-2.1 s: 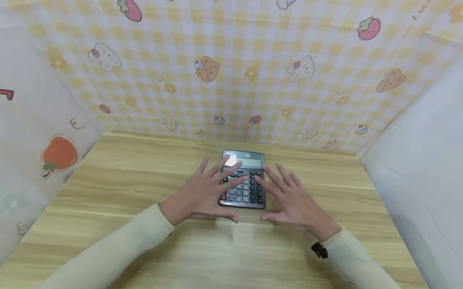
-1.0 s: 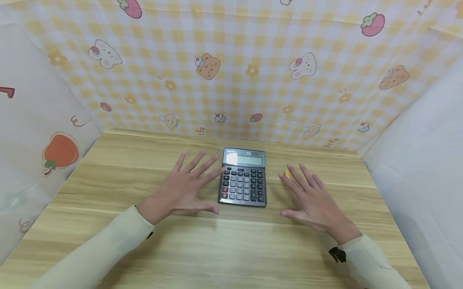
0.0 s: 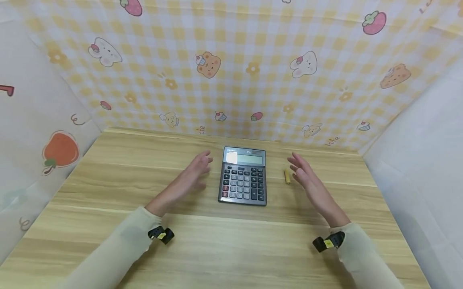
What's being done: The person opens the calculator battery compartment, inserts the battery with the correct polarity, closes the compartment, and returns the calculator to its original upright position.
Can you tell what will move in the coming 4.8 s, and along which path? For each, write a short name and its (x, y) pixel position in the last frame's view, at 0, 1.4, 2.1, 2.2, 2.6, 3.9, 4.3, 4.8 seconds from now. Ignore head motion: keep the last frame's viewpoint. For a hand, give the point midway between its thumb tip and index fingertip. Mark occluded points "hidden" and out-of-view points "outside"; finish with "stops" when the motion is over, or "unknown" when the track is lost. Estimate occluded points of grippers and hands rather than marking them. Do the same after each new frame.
dark gray desktop calculator: (243, 177) (244, 176) (244, 176) (244, 176) (244, 177) (241, 172) (242, 166) (242, 164)
left hand: (205, 154) (221, 173) (221, 185) (221, 186) (221, 189) (217, 183) (216, 178) (218, 179)
right hand: (293, 160) (262, 151) (263, 154) (263, 154) (263, 155) (267, 153) (271, 149) (274, 147)

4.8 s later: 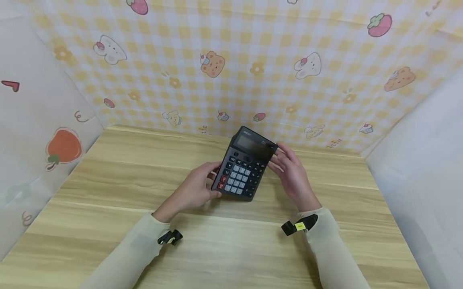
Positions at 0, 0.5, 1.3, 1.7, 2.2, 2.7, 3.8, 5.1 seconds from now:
dark gray desktop calculator: (245, 164) (246, 165) (245, 174) (248, 179) (246, 189) (244, 191) stops
left hand: (220, 179) (222, 179) (222, 185) (223, 189) (217, 198) (215, 201) (215, 194) (213, 193)
right hand: (277, 148) (280, 150) (280, 163) (279, 175) (272, 183) (268, 187) (268, 192) (268, 195)

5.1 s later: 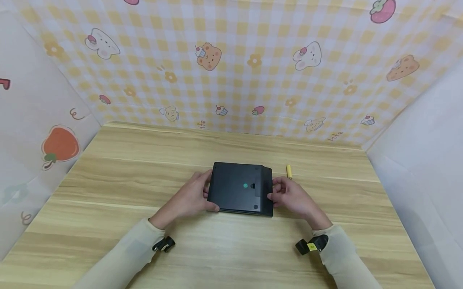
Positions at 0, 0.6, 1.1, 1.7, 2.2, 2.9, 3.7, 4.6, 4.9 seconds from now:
left hand: (212, 189) (213, 190) (214, 191) (214, 190) (215, 190) (216, 188) (232, 188) unknown
right hand: (267, 190) (267, 190) (266, 189) (267, 188) (266, 188) (267, 187) (255, 184) (247, 189) (247, 188)

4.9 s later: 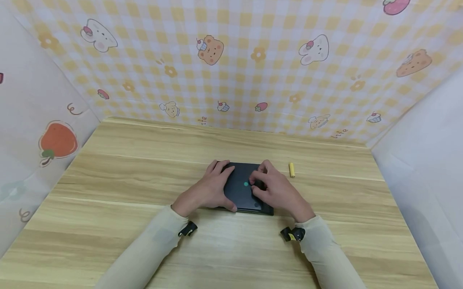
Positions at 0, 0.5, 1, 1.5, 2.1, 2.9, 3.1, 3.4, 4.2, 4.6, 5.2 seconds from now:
black battery cover: hidden hidden hidden (260, 185) (260, 184) (272, 179) (278, 177) (291, 174) (313, 177) (314, 179) (315, 180)
right hand: (249, 187) (249, 187) (249, 187) (252, 191) (254, 189) (267, 181) (273, 178) (286, 176) (308, 179) (309, 182) (310, 183)

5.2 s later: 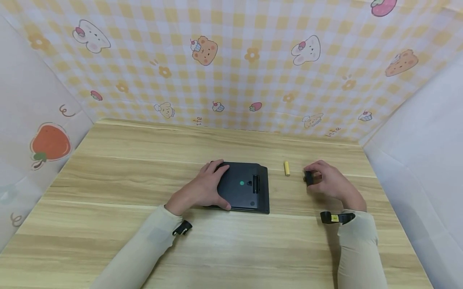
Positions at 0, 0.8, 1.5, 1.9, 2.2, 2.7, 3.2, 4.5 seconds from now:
yellow battery: (287, 169) (287, 169) (287, 169) (287, 169) (287, 167) (286, 168) (288, 168) (274, 172)
right hand: (305, 181) (304, 182) (296, 168) (287, 165) (284, 166) (282, 170) (285, 170) (273, 172)

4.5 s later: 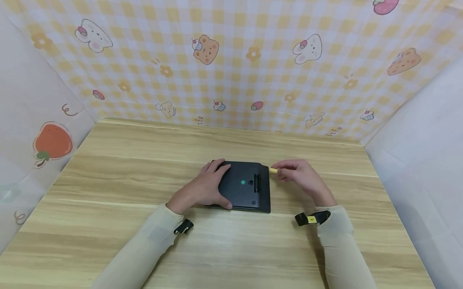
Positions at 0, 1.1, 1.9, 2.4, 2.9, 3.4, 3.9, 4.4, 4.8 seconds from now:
yellow battery: (275, 171) (261, 179) (259, 177) (258, 177) (257, 180) stops
right hand: (274, 171) (258, 179) (255, 173) (255, 172) (254, 175) (255, 176) (257, 179) (257, 184) (256, 191)

